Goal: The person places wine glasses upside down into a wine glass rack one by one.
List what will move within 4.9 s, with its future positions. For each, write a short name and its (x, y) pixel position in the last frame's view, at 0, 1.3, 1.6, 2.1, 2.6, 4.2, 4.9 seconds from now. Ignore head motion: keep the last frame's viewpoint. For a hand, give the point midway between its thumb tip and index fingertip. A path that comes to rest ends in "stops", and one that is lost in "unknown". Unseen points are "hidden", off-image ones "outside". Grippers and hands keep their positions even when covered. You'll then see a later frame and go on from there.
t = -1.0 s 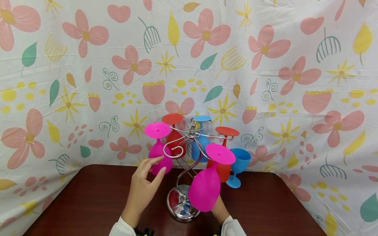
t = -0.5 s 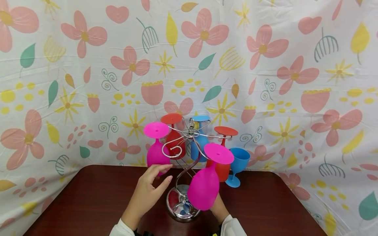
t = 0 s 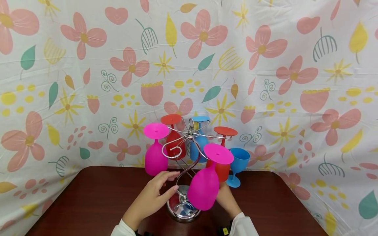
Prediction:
blue plastic wine glass: (237, 165) (236, 165) (236, 165) (237, 169) (236, 184) hidden (193, 213)
left hand: (185, 181) (183, 185) (183, 185) (182, 184) (181, 184) (193, 202) (196, 213)
right hand: (215, 182) (241, 158) (242, 161) (246, 163) (250, 167) unknown

